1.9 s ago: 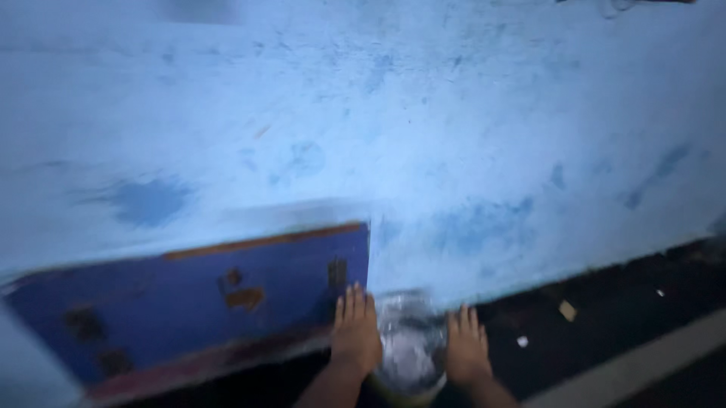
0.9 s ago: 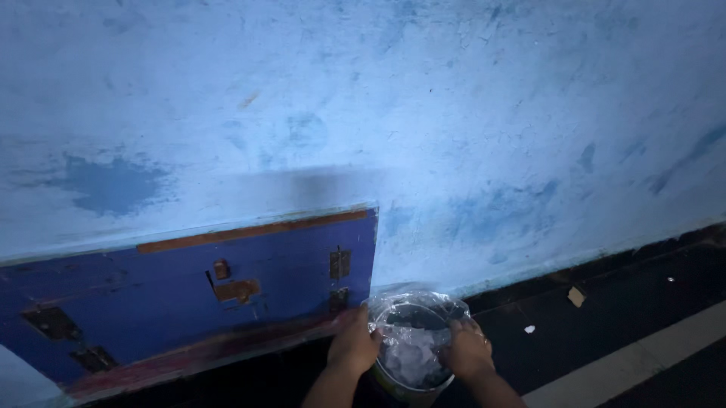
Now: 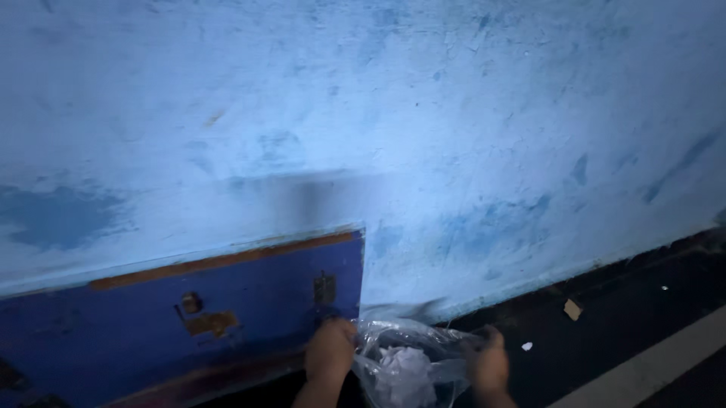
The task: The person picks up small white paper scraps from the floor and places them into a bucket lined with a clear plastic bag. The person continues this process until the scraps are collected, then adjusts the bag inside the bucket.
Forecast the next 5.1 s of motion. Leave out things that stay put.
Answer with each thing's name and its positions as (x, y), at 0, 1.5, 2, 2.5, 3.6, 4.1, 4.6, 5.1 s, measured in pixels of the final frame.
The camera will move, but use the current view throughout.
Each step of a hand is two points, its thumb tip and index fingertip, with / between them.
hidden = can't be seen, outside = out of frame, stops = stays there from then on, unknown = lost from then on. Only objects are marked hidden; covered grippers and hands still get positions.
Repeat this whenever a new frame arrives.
clear plastic bag with white paper scraps: (411, 363) (405, 355) (409, 352) (410, 353) (414, 350) (414, 349) (415, 354) (413, 338)
left hand: (346, 335)/(351, 331) (351, 324)/(348, 324) (360, 309)/(353, 310) (354, 305)/(349, 305) (360, 321)/(363, 296) (340, 307)/(345, 294) (356, 316)/(353, 305) (357, 304)/(347, 301)
right hand: (465, 343)/(484, 330) (467, 336)/(469, 331) (465, 320)/(465, 322) (473, 316)/(471, 319) (476, 313)/(476, 307) (494, 314)/(492, 308) (479, 317)/(482, 304) (472, 312)/(472, 304)

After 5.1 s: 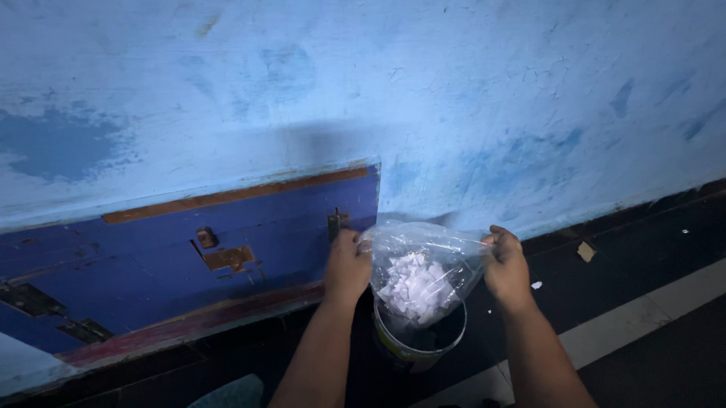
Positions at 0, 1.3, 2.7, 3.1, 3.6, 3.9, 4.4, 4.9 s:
clear plastic bag with white paper scraps: (422, 274) (420, 283) (422, 286) (423, 289) (425, 278) (421, 292) (418, 285) (416, 284)
left hand: (367, 240)/(357, 238) (352, 232)/(354, 240) (395, 256)/(391, 227) (388, 255)/(396, 231) (362, 240)/(355, 236) (369, 257)/(365, 247) (422, 265)/(399, 240) (402, 268)/(397, 240)
right hand: (484, 249)/(485, 242) (491, 241)/(489, 251) (454, 252)/(451, 237) (458, 255)/(457, 237) (486, 241)/(487, 235) (481, 253)/(484, 239) (439, 256)/(438, 246) (443, 253)/(446, 244)

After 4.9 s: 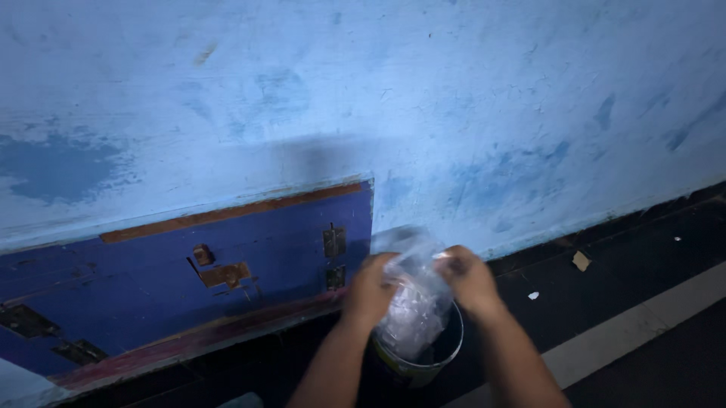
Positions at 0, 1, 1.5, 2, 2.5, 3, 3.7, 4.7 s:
clear plastic bag with white paper scraps: (413, 299) (421, 312) (419, 308) (417, 301) (418, 300) (420, 307) (419, 316) (419, 317)
left hand: (398, 284)/(394, 256) (367, 286)/(374, 271) (374, 283)/(367, 267) (374, 270)/(372, 249) (368, 260)/(368, 252) (382, 273)/(366, 271) (370, 285)/(354, 293) (415, 310)/(405, 271)
right hand: (440, 267)/(442, 258) (470, 273)/(464, 265) (478, 269)/(474, 257) (470, 263)/(475, 252) (471, 260)/(475, 258) (469, 259)/(474, 264) (475, 266)/(473, 264) (409, 338)/(407, 317)

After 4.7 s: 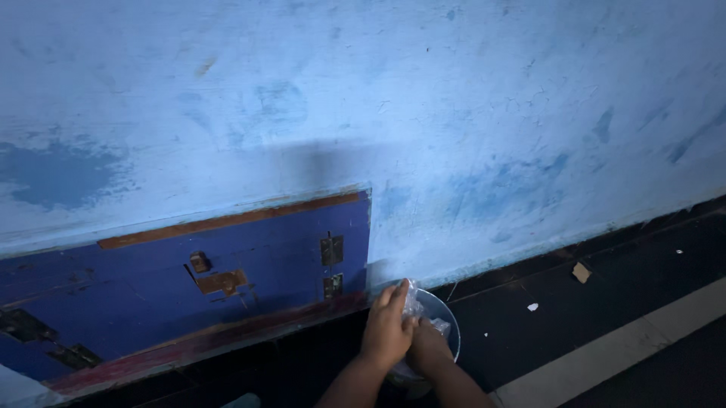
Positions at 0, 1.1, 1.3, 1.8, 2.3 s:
clear plastic bag with white paper scraps: (417, 326) (406, 328) (408, 328) (394, 330) (406, 329)
left hand: (413, 318)/(404, 279) (361, 276)/(395, 278) (399, 290)/(387, 274) (370, 321)/(359, 300) (380, 291)/(381, 281)
right hand: (407, 346)/(405, 325) (440, 322)/(433, 319) (431, 324)/(432, 314) (410, 354)/(410, 345) (443, 321)/(440, 314)

